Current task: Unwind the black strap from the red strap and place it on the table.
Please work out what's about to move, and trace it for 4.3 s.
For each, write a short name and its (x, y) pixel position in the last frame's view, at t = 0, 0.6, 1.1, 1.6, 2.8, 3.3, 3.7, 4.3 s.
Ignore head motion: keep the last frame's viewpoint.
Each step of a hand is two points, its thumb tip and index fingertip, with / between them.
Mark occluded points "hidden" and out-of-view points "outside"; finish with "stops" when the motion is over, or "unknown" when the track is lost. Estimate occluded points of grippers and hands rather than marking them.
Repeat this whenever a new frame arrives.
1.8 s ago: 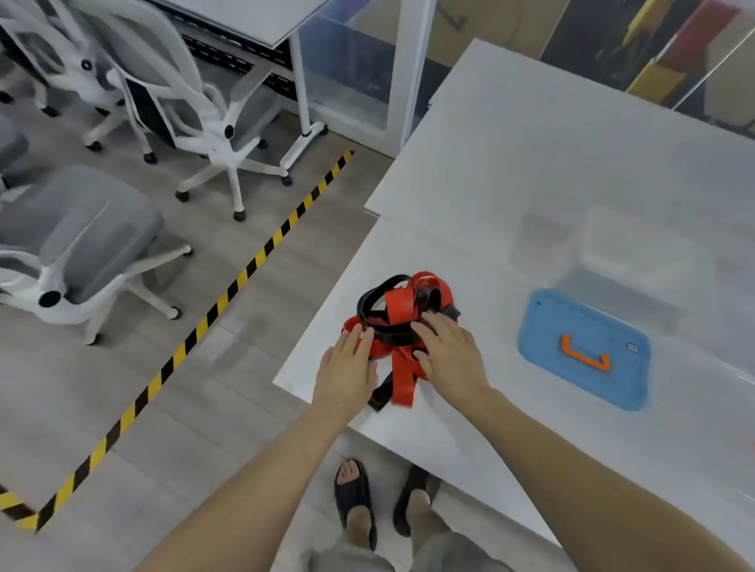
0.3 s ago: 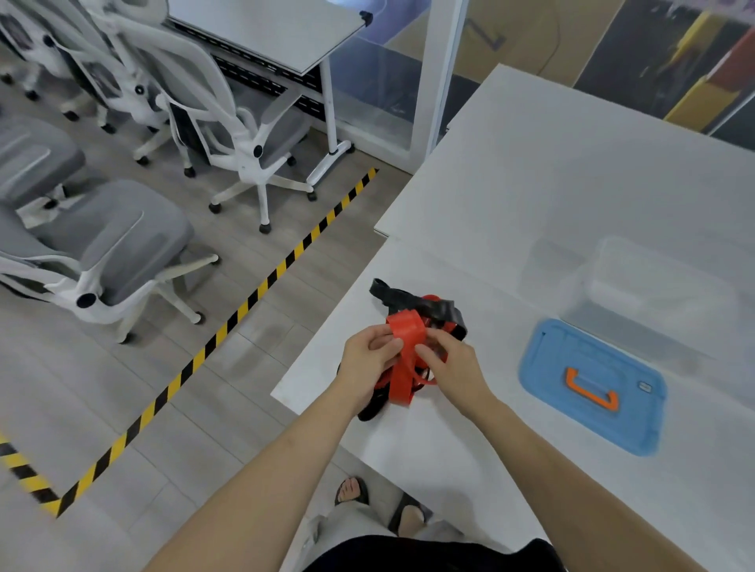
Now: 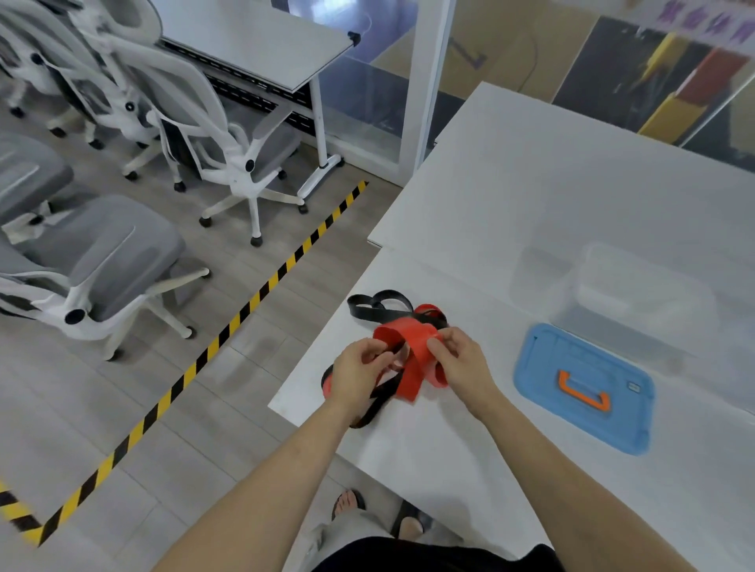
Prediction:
red strap: (410, 348) (411, 360) (416, 395) (412, 393) (443, 395) (449, 398) (451, 397) (472, 398)
black strap: (383, 316) (387, 340) (378, 360) (372, 361) (380, 360) (392, 351) (392, 346) (396, 345)
left hand: (388, 356)/(387, 350) (339, 380)/(319, 358) (353, 383)/(346, 372) (350, 399)/(346, 384) (343, 395)/(341, 379) (395, 401)/(391, 366) (399, 404)/(386, 365) (357, 393)/(377, 361)
right hand: (432, 340)/(430, 345) (450, 368)/(444, 344) (389, 345)/(395, 332) (373, 373)/(361, 348) (459, 386)/(451, 366) (453, 407)/(460, 371) (406, 416)/(450, 367) (473, 414)/(484, 374)

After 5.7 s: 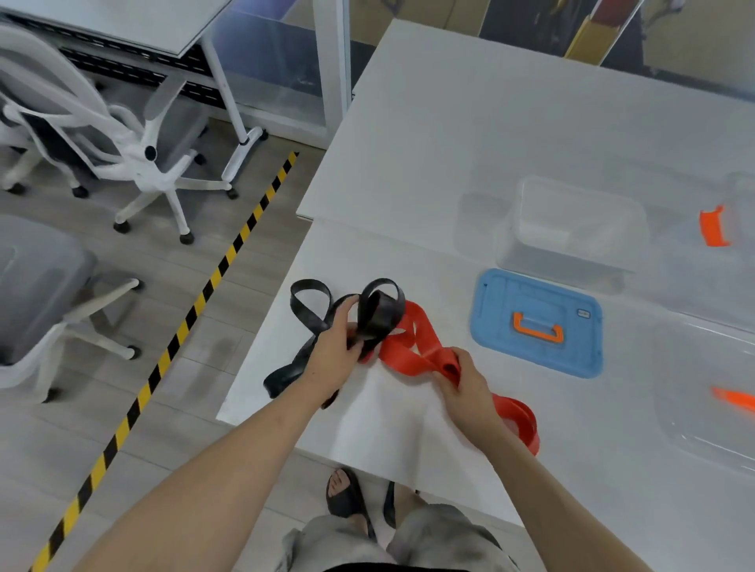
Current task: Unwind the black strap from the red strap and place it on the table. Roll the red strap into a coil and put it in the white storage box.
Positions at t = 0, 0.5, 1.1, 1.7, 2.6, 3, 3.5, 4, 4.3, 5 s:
red strap: (436, 360) (435, 356) (402, 382) (404, 377) (470, 377) (503, 356) (511, 405) (513, 404) (501, 410) (514, 415)
black strap: (342, 328) (335, 342) (332, 347) (330, 349) (344, 338) (335, 340) (344, 356) stops
left hand: (359, 343)/(359, 298) (348, 353)/(315, 323) (335, 361)/(317, 336) (343, 350)/(315, 323) (368, 359)/(344, 344) (406, 349)/(409, 345) (469, 391)/(472, 371) (522, 441)/(506, 390) (513, 461)/(502, 404) (425, 420)/(419, 390)
right hand: (438, 372)/(440, 359) (434, 366)/(440, 351) (368, 376)/(370, 309) (375, 342)/(370, 323) (508, 365)/(499, 321) (571, 370)/(547, 304) (588, 443)/(566, 398) (571, 448)/(571, 402) (536, 468)/(546, 413) (486, 400)/(482, 374)

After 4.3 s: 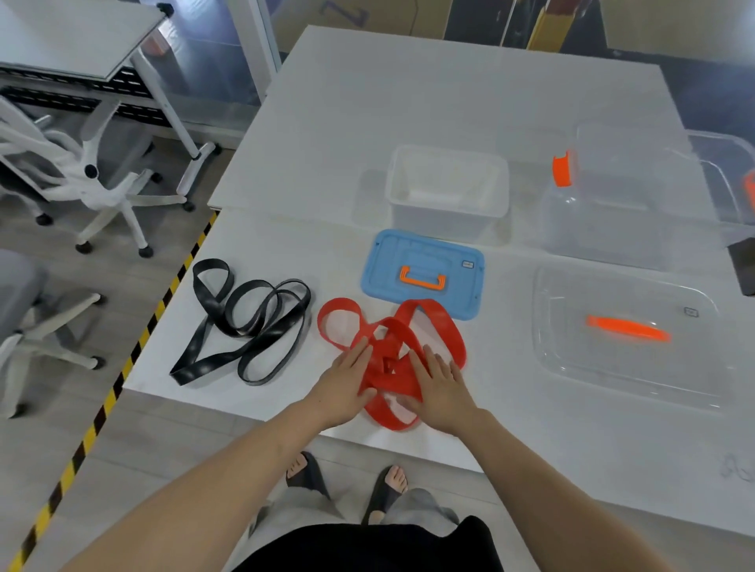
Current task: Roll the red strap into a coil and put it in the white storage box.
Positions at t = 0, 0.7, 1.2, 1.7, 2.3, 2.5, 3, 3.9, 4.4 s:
black strap: (244, 323) (244, 323) (246, 323) (226, 321) (229, 327) (233, 330) (238, 335) (318, 319) (564, 492)
left hand: (373, 389)/(367, 343) (289, 360)/(289, 336) (187, 350)/(185, 333) (169, 348)/(171, 340) (168, 343)/(176, 358) (165, 337)/(173, 345) (172, 346)/(180, 350) (238, 293)/(253, 282) (522, 439)/(530, 424)
right hand: (398, 394)/(413, 348) (341, 336)/(341, 315) (300, 358)/(256, 306) (242, 314)/(236, 314) (213, 318)/(216, 302) (229, 337)/(227, 306) (251, 345)/(236, 311) (313, 325)/(317, 303) (603, 545)/(604, 505)

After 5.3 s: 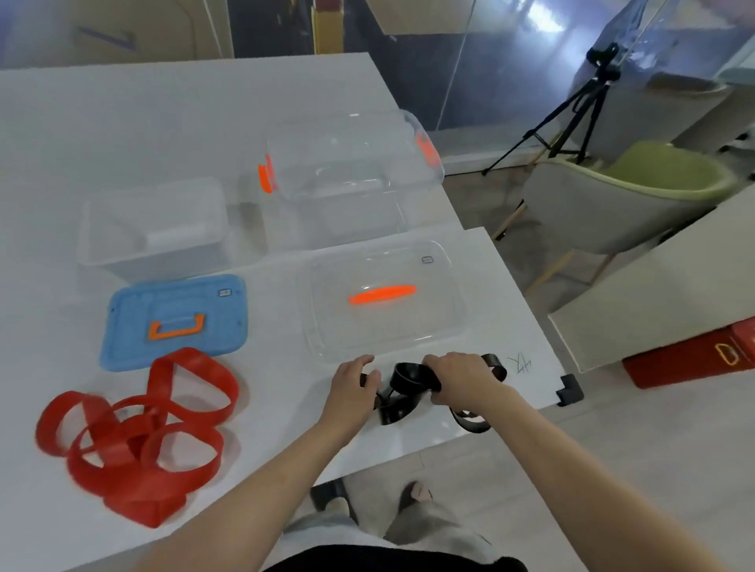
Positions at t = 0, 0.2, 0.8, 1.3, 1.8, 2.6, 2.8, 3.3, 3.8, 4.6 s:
red strap: (142, 436) (142, 436) (142, 436) (142, 436) (142, 436) (146, 443) (120, 444) (56, 457) outside outside
left hand: (374, 369)/(372, 356) (392, 379)/(383, 358) (390, 397)/(371, 372) (351, 399)/(337, 380) (153, 480)/(152, 453) (67, 466)/(73, 450) (49, 452)/(52, 436) outside outside outside
right hand: (439, 390)/(433, 371) (435, 391)/(426, 353) (434, 405)/(424, 353) (410, 383)/(397, 367) (219, 449)/(214, 433) (159, 418)/(161, 408) (114, 404)/(100, 400) outside outside outside

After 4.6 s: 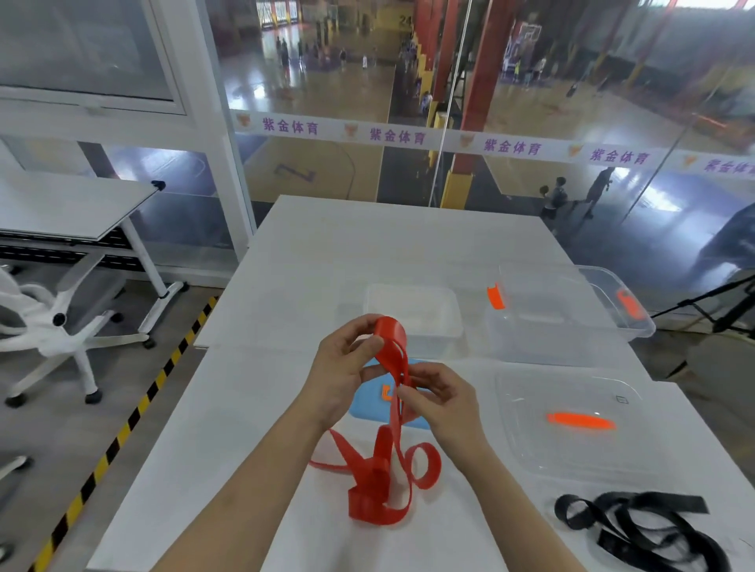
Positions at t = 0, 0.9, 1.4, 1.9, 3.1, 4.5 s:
red strap: (386, 425) (384, 445) (380, 449) (381, 417) (379, 408) (395, 398)
left hand: (377, 339)/(383, 322) (368, 356)/(383, 337) (399, 400)/(385, 381) (381, 345)/(389, 329) (383, 346)/(393, 329) (382, 332)/(388, 310)
right hand: (401, 388)/(405, 370) (408, 389)/(409, 373) (399, 398)/(409, 392) (393, 383)/(411, 368) (399, 374)/(402, 334) (418, 374)/(419, 341)

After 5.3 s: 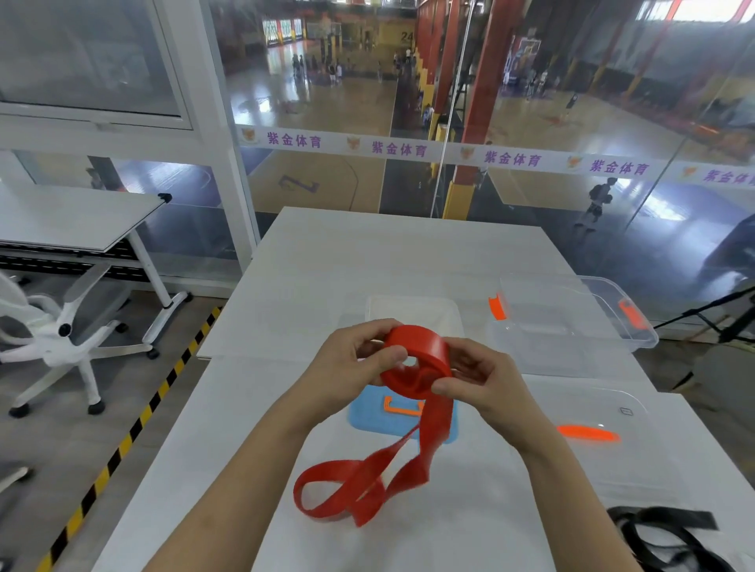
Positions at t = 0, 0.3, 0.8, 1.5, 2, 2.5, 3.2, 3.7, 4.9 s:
red strap: (410, 407) (416, 405) (411, 396) (415, 393) (424, 384) (424, 371) (427, 383) (431, 372) (429, 376)
left hand: (400, 346)/(410, 330) (407, 369)/(414, 339) (402, 348)/(409, 327) (405, 349)/(407, 325) (399, 361)/(407, 324) (405, 333)/(413, 308) (417, 370)/(421, 321) (406, 341)/(413, 313) (405, 346)/(414, 319)
right hand: (431, 384)/(431, 347) (431, 380)/(431, 349) (428, 383)/(429, 348) (430, 378)/(432, 342) (436, 375)/(439, 342) (437, 366)/(442, 324) (431, 378)/(428, 347) (439, 376)/(444, 333) (440, 378)/(444, 350)

